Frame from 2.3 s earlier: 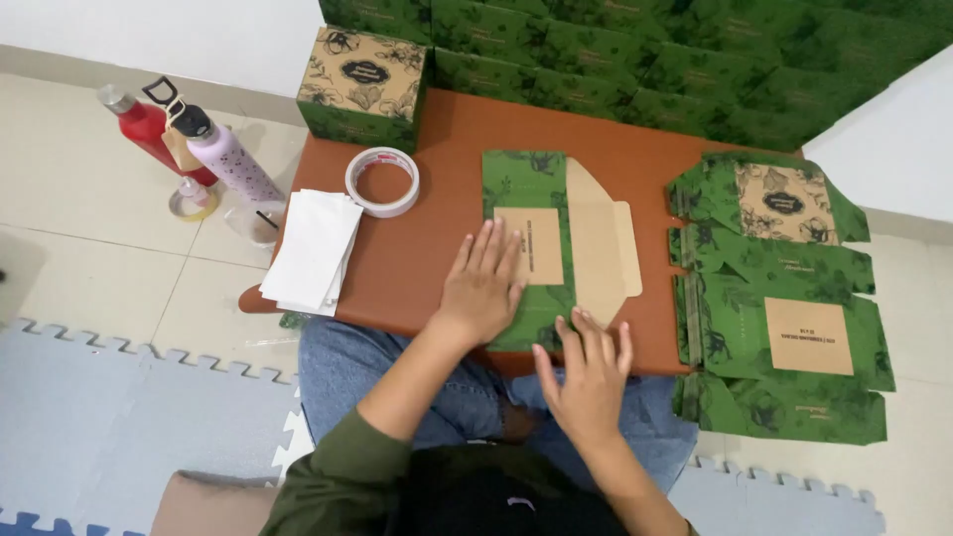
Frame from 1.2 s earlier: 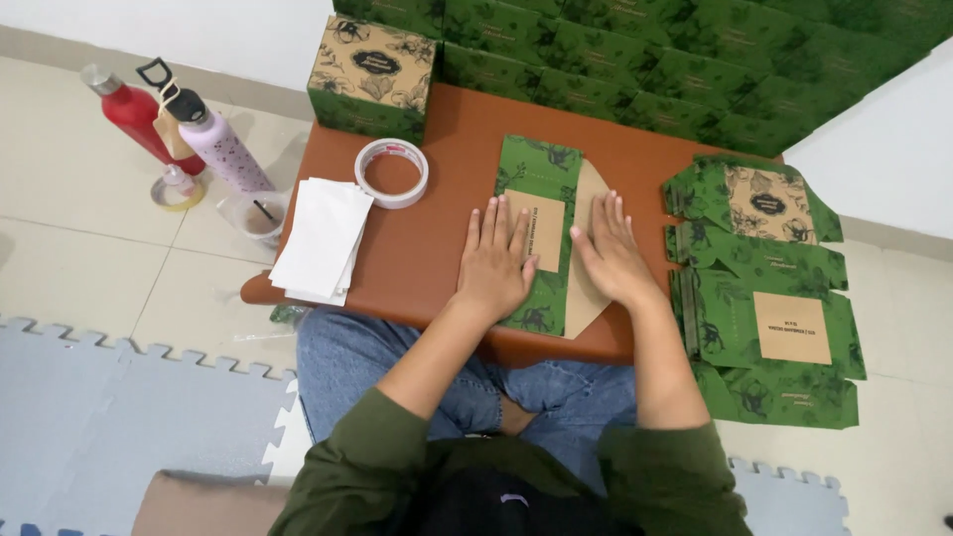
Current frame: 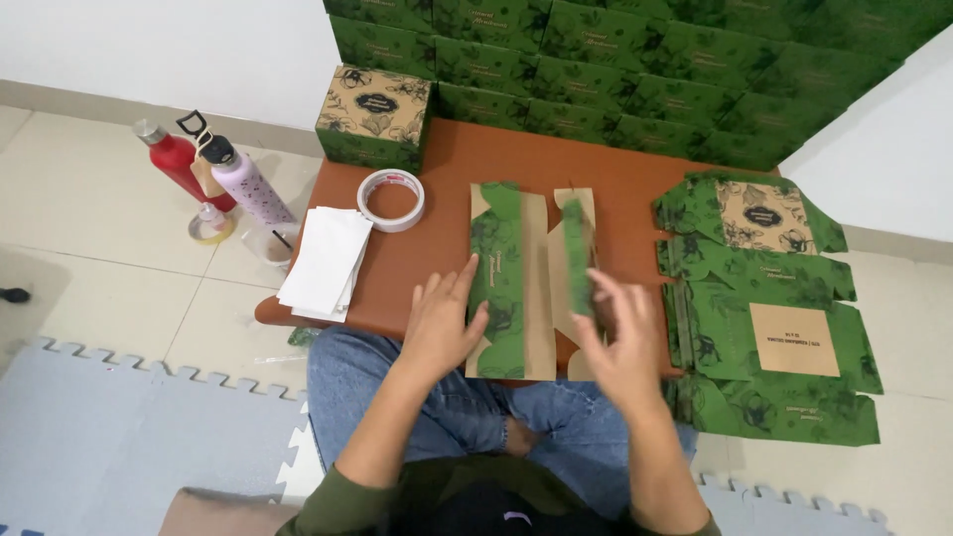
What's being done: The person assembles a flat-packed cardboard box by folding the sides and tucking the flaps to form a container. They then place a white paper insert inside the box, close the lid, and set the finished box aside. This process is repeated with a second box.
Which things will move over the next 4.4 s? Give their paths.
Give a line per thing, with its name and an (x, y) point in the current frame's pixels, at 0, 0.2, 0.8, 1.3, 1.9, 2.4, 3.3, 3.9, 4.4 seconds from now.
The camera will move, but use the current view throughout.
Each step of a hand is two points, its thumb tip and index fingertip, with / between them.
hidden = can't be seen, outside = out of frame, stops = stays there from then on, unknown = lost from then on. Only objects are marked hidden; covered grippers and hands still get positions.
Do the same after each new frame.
green and brown cardboard box: (533, 283) (530, 279) (530, 283) (543, 213) (547, 227) (555, 236) (549, 239) stops
left hand: (483, 310)/(474, 260) (488, 315)/(481, 274) (492, 318)/(482, 278) (564, 354)/(565, 307) (482, 311)/(489, 311) (525, 349)/(513, 332) (584, 334)/(568, 280) stops
right hand: (579, 322)/(591, 274) (527, 332)/(545, 287) (519, 339)/(543, 252) (596, 149)/(637, 100) (614, 335)/(597, 329) (617, 375)/(612, 348) (595, 319)/(586, 288) (581, 264)/(576, 235) (588, 221)/(593, 191)

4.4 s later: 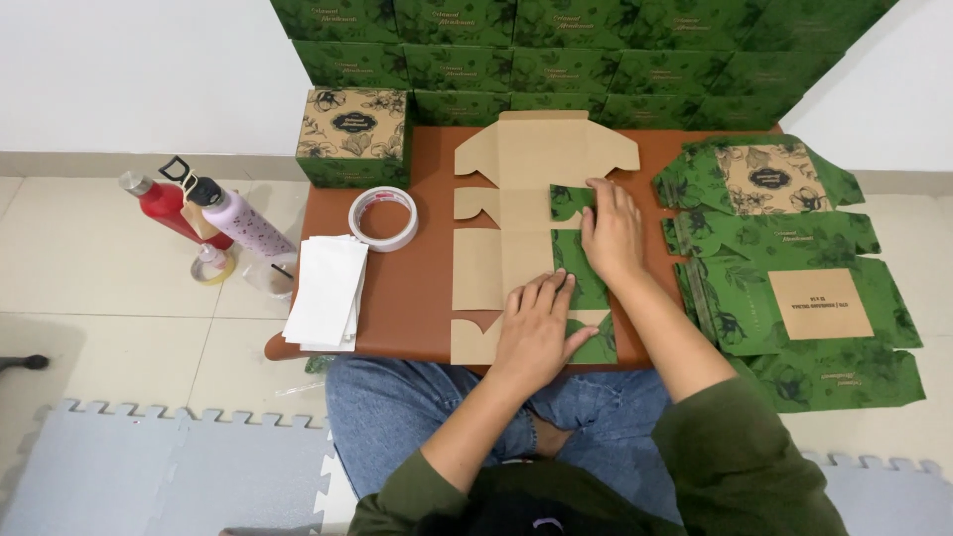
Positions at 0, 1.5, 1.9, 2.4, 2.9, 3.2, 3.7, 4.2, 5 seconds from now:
left hand: (598, 331)/(572, 281) (588, 336)/(567, 283) (466, 367)/(435, 311) (538, 359)/(532, 347) (509, 353)/(482, 318) (507, 355)/(496, 305) (516, 298)/(512, 261) (532, 266)/(506, 213) (527, 197)/(518, 170)
right hand: (588, 214)/(589, 183) (578, 372)/(586, 316) (582, 374)/(589, 319) (551, 381)/(564, 317) (539, 367)/(524, 329) (541, 367)/(526, 327) (522, 363)/(534, 310) stops

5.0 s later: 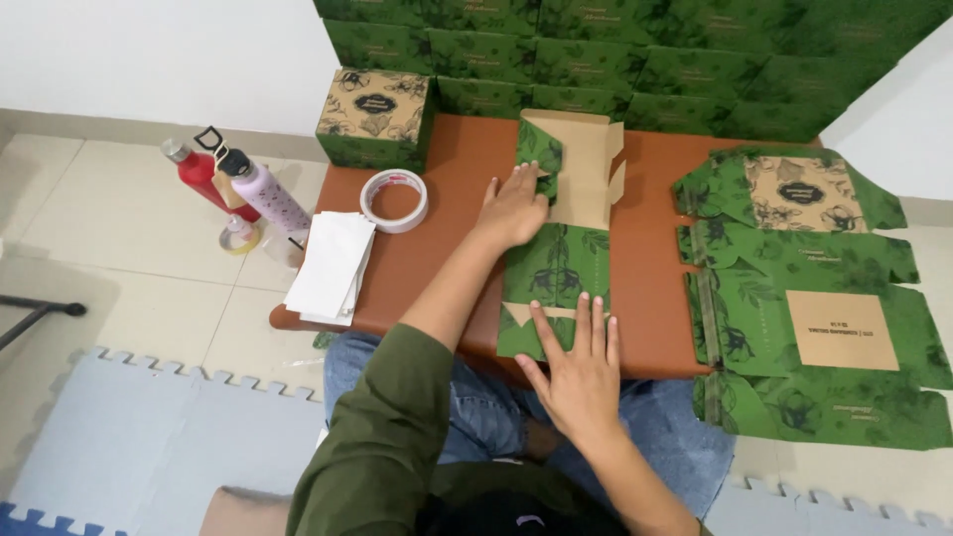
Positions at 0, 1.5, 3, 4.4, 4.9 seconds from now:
green and brown cardboard box: (563, 235) (572, 284) (588, 259) (549, 252) (543, 254)
left hand: (541, 195)/(536, 168) (578, 338)/(587, 347) (564, 312)/(568, 329) (514, 343)/(506, 349) (496, 335)/(488, 329)
right hand: (516, 357)/(533, 305) (699, 376)/(703, 385) (736, 343)/(723, 325) (554, 324)/(552, 324) (560, 324)/(529, 309)

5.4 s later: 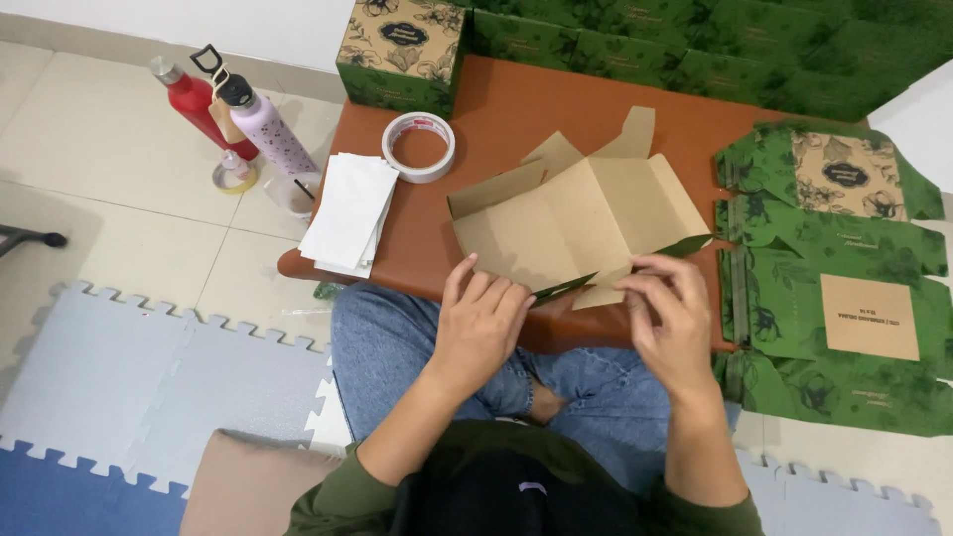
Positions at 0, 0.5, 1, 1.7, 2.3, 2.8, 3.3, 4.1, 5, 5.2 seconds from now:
green and brown cardboard box: (581, 220) (585, 209) (560, 202) (584, 214) (582, 212) (601, 204) (620, 201) stops
white paper insert: hidden hidden hidden hidden hidden hidden hidden (342, 208) (403, 265) (523, 261)
white paper sheet: hidden hidden hidden hidden hidden hidden hidden hidden (405, 246) (480, 306)
left hand: (531, 295)/(523, 295) (537, 298)/(527, 300) (508, 307)/(494, 259) (524, 291)/(549, 275) (568, 280)/(563, 281) (534, 258)/(550, 244) (535, 290)/(525, 283) (300, 270)/(297, 237) (362, 277)/(295, 216) (491, 290)/(440, 191)
right hand: (630, 285)/(620, 287) (567, 288)/(549, 287) (637, 274)/(614, 246) (605, 313)/(594, 295) (604, 312)/(591, 295) (567, 337)/(576, 281) (608, 309)/(596, 301) (343, 260)/(337, 259) (441, 268)/(451, 268) (593, 256)/(608, 259)

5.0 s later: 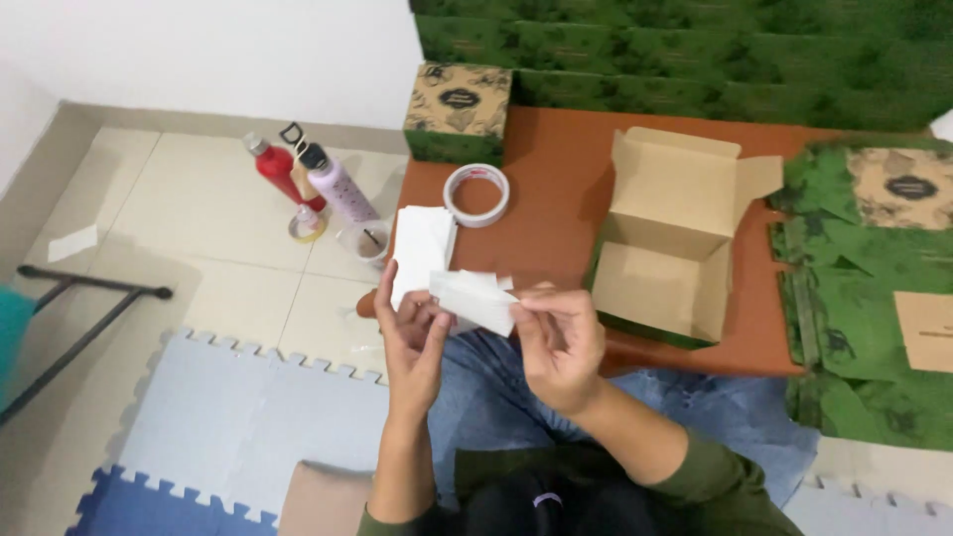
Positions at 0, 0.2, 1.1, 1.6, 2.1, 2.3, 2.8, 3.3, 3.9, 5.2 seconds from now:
green and brown cardboard box: (673, 243) (673, 243) (673, 243) (673, 243) (673, 243) (673, 243) (673, 243) (673, 243) (677, 262) (681, 265)
white paper insert: (476, 302) (586, 292) (515, 243) (496, 240) (643, 281) (668, 268) (640, 273) (648, 271) (663, 267) hidden
white paper sheet: (479, 286) (541, 338) (518, 284) (514, 257) stops
left hand: (441, 314)/(384, 265) (559, 321)/(507, 235) (469, 220)/(488, 205) (460, 218)/(494, 194) (595, 244)/(605, 197) (624, 234)/(643, 219) (610, 246)/(613, 258) (614, 249)/(617, 257) (605, 229)/(594, 208) (611, 302)/(624, 279)
right hand: (515, 304)/(525, 304) (653, 285)/(667, 287) (571, 253)/(556, 256) (541, 283)/(539, 235) (668, 287)/(662, 237) (704, 272)/(701, 259) (670, 260)/(668, 273) (685, 260)/(689, 263) (752, 268)/(781, 229) (735, 323)/(735, 306)

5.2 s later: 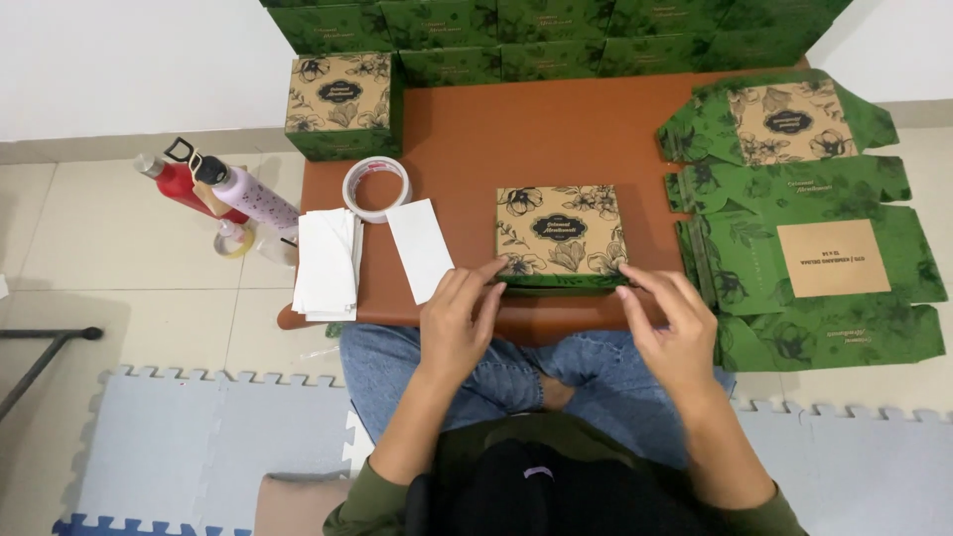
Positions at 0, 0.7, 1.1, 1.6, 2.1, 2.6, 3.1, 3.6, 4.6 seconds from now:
green and brown cardboard box: (560, 240) (557, 240) (548, 241) (333, 83) (316, 66) (313, 64) (323, 68) stops
left hand: (500, 286)/(508, 262) (505, 289)/(504, 282) (500, 289)/(504, 277) (289, 134)/(276, 103) (286, 126)/(246, 94) (297, 130)/(276, 107) (454, 257)/(435, 215) (568, 277)/(565, 234) (695, 317)/(691, 249)
right hand: (620, 288)/(617, 272) (620, 289)/(614, 283) (609, 291)/(607, 284) (413, 129)/(396, 111) (384, 133)/(357, 70) (380, 138)/(340, 71) (559, 270)/(563, 225) (575, 266)/(574, 233) (755, 337)/(784, 296)

